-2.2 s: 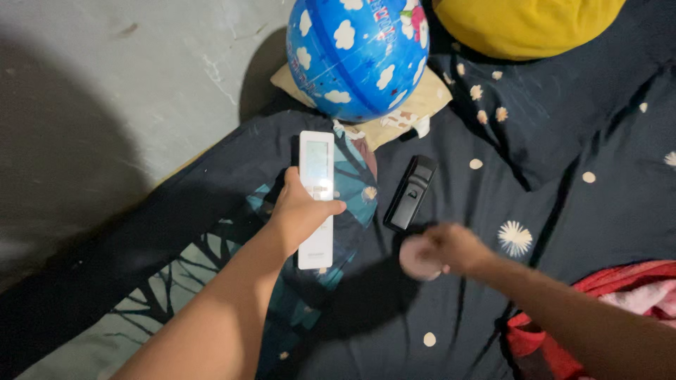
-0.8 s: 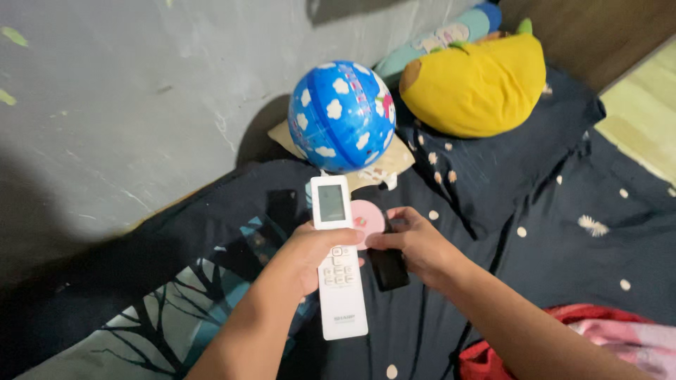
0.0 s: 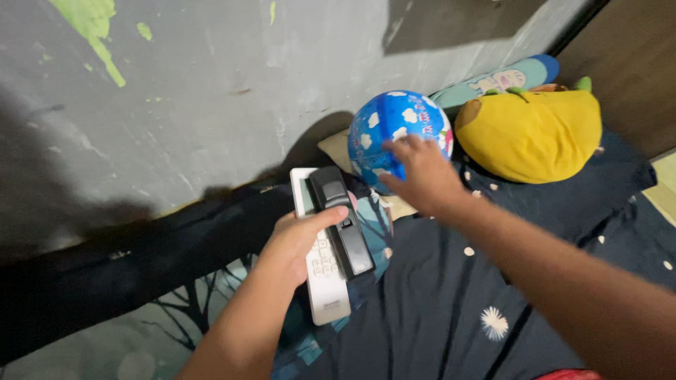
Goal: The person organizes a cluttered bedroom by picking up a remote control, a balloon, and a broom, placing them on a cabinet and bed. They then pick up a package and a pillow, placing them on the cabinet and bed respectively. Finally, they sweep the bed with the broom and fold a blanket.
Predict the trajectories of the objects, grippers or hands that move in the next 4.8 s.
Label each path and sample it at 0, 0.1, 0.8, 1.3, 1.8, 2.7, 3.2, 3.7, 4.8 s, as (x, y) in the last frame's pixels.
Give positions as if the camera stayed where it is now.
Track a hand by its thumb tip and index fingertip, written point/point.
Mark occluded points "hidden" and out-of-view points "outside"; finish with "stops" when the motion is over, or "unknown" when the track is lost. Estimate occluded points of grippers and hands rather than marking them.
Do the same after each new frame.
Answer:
white air-conditioner remote: (320, 249) (319, 247) (364, 270) (413, 340) outside hidden hidden hidden hidden
short black TV remote: (342, 222) (340, 219) (386, 244) (442, 308) outside outside hidden hidden hidden
round pink compact: (346, 201) (345, 199) (404, 246) (460, 290) outside hidden hidden hidden hidden
blue cartoon-print ball: (400, 140) (406, 142) (484, 263) (528, 280) outside outside outside hidden hidden
left hand: (344, 213)/(344, 203) (341, 209)/(346, 199) (392, 231)/(389, 224) (457, 302)/(454, 280) outside unknown
right hand: (384, 180)/(387, 145) (396, 175)/(397, 129) (478, 311)/(517, 224) (539, 358)/(628, 281) outside unknown

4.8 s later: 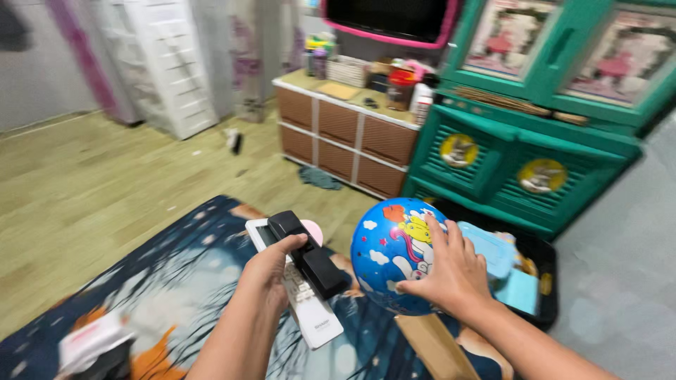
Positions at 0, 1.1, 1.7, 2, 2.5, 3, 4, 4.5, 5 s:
white air-conditioner remote: (295, 285) (457, 188) (470, 184) (488, 180) (472, 175) (422, 171) (368, 104) (343, 83) (281, 60)
short black TV remote: (308, 254) (474, 178) (488, 176) (512, 173) (491, 163) (432, 158) (378, 93) (357, 67) (306, 48)
round pink compact: (308, 233) (484, 163) (499, 163) (528, 163) (548, 198) (515, 229) hidden hidden hidden
blue cartoon-print ball: (406, 255) (576, 198) (548, 172) (548, 172) (548, 172) (548, 172) hidden hidden hidden
left hand: (304, 237)/(299, 236) (479, 162)/(478, 164) (494, 161)/(493, 164) (517, 158)/(517, 163) (494, 148)/(491, 159) (433, 143)/(430, 152) (377, 80)/(377, 86) (341, 65)/(342, 72) (276, 50)/(276, 53)
right hand: (403, 292)/(432, 215) (563, 232)/(613, 186) (514, 227)/(519, 228) (538, 170)/(531, 175) (558, 192)/(551, 193) (526, 227)/(516, 228) (380, 84)/(381, 89) (351, 63)/(351, 68) (303, 43)/(304, 49)

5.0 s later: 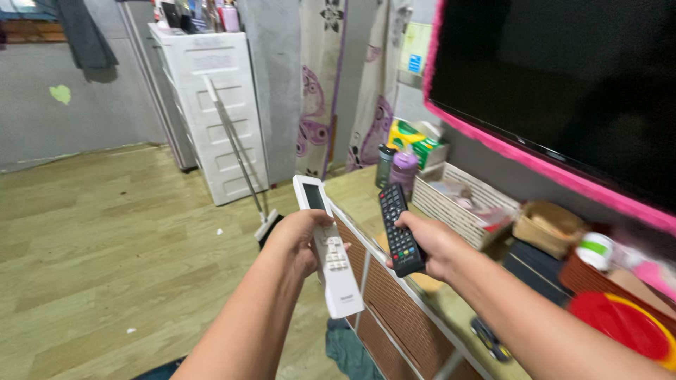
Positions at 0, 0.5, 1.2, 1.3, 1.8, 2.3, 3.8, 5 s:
white air-conditioner remote: (328, 247) (254, 141) (279, 27) (291, 16) outside (331, 1) (352, 8) hidden
short black TV remote: (400, 229) (306, 139) (326, 43) (339, 31) (382, 26) (342, 22) (345, 13) hidden
left hand: (327, 219)/(328, 221) (261, 122)/(262, 122) (286, 27)/(287, 25) (295, 13)/(297, 10) outside outside (332, 36)/(334, 33) (318, 126)/(365, 126)
right hand: (396, 221)/(396, 231) (293, 128)/(299, 133) (318, 42)/(327, 29) (332, 32)/(341, 19) (376, 20)/(387, 11) (341, 21)/(343, 5) (321, 49)/(326, 34) (306, 150)/(319, 144)

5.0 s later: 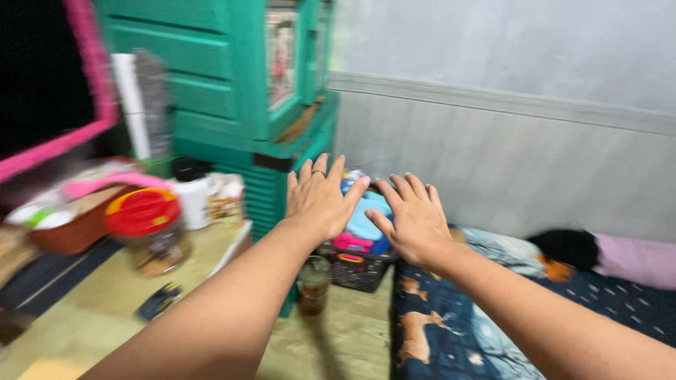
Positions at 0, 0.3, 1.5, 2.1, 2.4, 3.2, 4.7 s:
stick hand broom: (299, 125) (299, 125) (310, 114) (423, 187) (493, 241) outside hidden
left hand: (365, 182)/(338, 156) (414, 155)/(392, 135) (312, 137)/(306, 130) (410, 184)/(426, 188) (465, 200)/(492, 213) unknown
right hand: (369, 214)/(379, 180) (423, 184)/(436, 158) (384, 161)/(396, 157) (505, 258)/(517, 227) outside/(636, 373) unknown

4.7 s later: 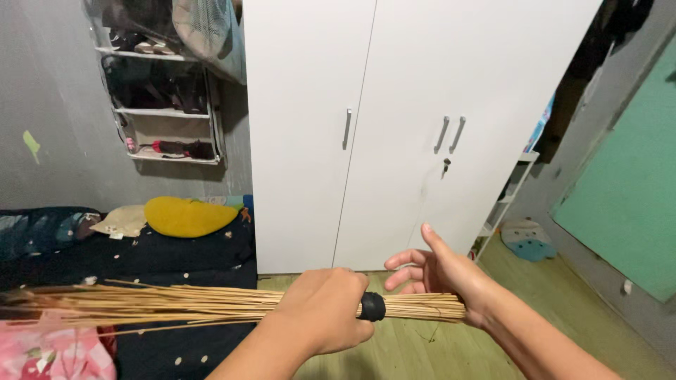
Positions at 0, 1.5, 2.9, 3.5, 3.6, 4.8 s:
stick hand broom: (243, 304) (100, 139) (129, 121) (178, 198) (167, 198) (97, 330)
left hand: (362, 327)/(349, 311) (143, 127)/(133, 115) (141, 143)/(130, 135) (138, 184)/(124, 182) (136, 190)/(121, 189) (69, 309)/(49, 313)
right hand: (426, 226)/(392, 269) (173, 142)/(169, 135) (192, 134)/(184, 125) (194, 185)/(180, 190) (186, 188)/(171, 192) (126, 256)/(116, 257)

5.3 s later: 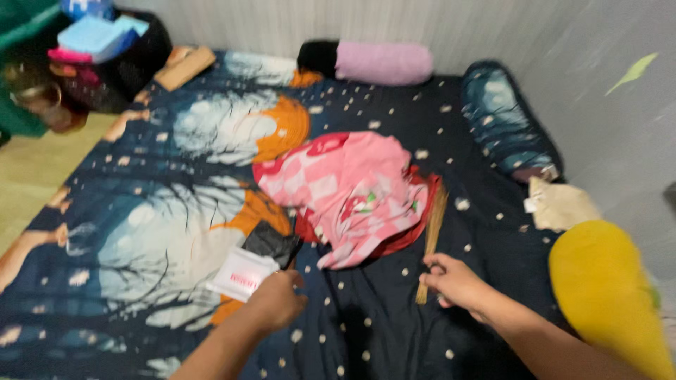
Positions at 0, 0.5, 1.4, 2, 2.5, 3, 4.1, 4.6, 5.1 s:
white package with FRAGILE label: (244, 275) (244, 275) (252, 276) (314, 285) (368, 272) (364, 282) (364, 301) (371, 251) (310, 190)
black plastic package: (271, 244) (271, 244) (271, 244) (271, 244) (271, 244) (272, 241) (328, 292) (313, 238) (198, 217)
left hand: (303, 297)/(300, 280) (261, 305)/(258, 307) (257, 278)/(257, 279) (306, 294)/(302, 280) (275, 262)/(273, 267) (278, 248)/(280, 250) (333, 291)/(324, 296) (329, 246)/(324, 251) (186, 211)/(203, 207)
right hand: (421, 280)/(423, 263) (366, 296)/(367, 284) (334, 282)/(331, 281) (335, 285)/(329, 278) (371, 276)/(371, 264) (368, 284)/(369, 272) (381, 298)/(372, 288) (392, 253)/(378, 240) (345, 187)/(307, 181)

